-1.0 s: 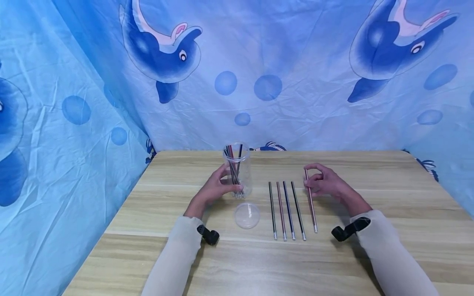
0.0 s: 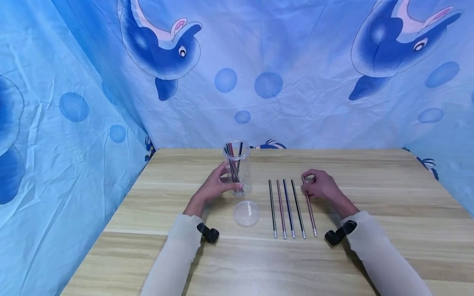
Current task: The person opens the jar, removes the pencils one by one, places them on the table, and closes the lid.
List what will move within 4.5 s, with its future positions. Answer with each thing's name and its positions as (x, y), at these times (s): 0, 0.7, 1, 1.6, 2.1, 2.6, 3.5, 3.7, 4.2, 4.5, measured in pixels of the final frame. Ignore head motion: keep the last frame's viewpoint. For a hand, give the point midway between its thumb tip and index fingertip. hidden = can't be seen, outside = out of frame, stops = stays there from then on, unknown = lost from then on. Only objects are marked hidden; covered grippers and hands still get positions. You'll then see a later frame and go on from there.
red striped pencil: (310, 206) (310, 208) (310, 209) (298, 186) stops
red striped pencil: (235, 167) (235, 167) (235, 167) (235, 167) (235, 167) (235, 167) (235, 167) (232, 163) (226, 153) (228, 152)
right hand: (300, 183) (298, 185) (297, 186) (298, 178) (279, 155) (238, 155) (220, 165) (217, 166) (219, 163) (222, 159)

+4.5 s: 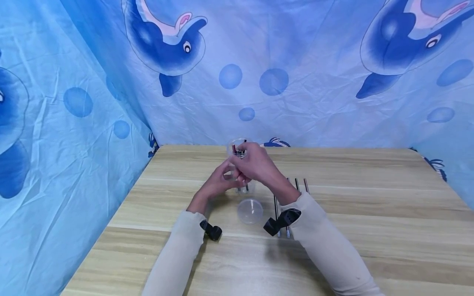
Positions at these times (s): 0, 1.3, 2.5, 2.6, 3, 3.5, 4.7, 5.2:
red striped pencil: (236, 153) (244, 146) (275, 135) (277, 135) (285, 142) (294, 157) (329, 202) (330, 209)
right hand: (226, 157) (242, 138) (290, 120) (291, 119) (297, 123) (300, 134) (315, 174) (315, 183)

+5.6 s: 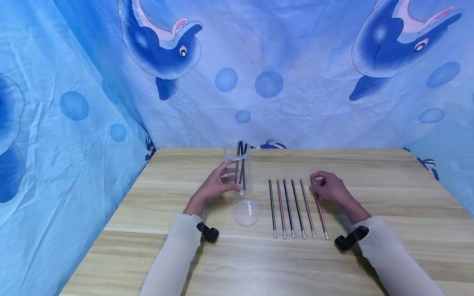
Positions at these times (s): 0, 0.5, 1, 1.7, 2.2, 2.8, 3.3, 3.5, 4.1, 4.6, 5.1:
right hand: (308, 184) (308, 184) (308, 186) (308, 186) (300, 164) (248, 146) (240, 145) (239, 145) (236, 147) (231, 149) (225, 154)

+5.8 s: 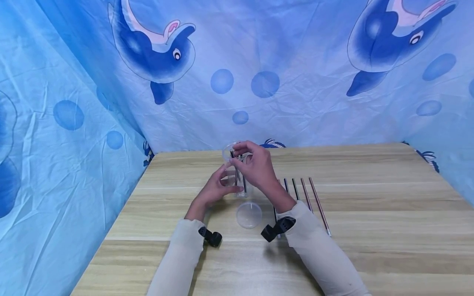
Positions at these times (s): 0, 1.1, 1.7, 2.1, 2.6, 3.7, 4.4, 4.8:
blue striped pencil: (236, 170) (240, 155) (241, 153) (246, 147) (260, 140) (309, 168) (322, 192) (327, 199)
right hand: (227, 155) (234, 141) (248, 125) (254, 126) (279, 121) (309, 135) (310, 162) (316, 170)

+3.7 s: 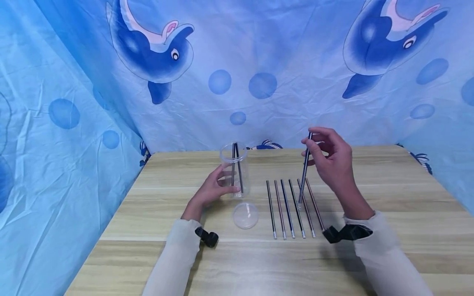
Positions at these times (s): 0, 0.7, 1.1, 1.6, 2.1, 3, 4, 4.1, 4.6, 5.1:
blue striped pencil: (305, 168) (318, 192) (322, 199) (322, 204) stops
right hand: (305, 136) (306, 162) (312, 171) (311, 177) (310, 179) (310, 181) (310, 180) (311, 179) (314, 161) (271, 148)

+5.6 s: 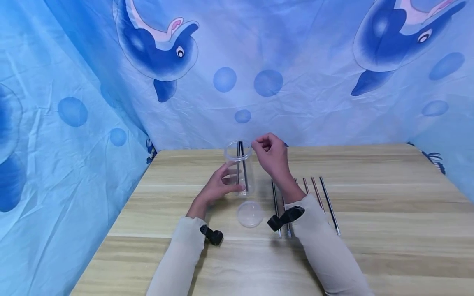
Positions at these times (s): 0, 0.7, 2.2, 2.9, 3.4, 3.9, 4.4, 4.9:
dark blue striped pencil: (244, 167) (244, 168) (241, 165) (244, 156) (242, 150) (245, 145) (250, 141) (254, 139)
right hand: (250, 142) (239, 140) (236, 143) (243, 132) (246, 129) (248, 126) (257, 122) (261, 120)

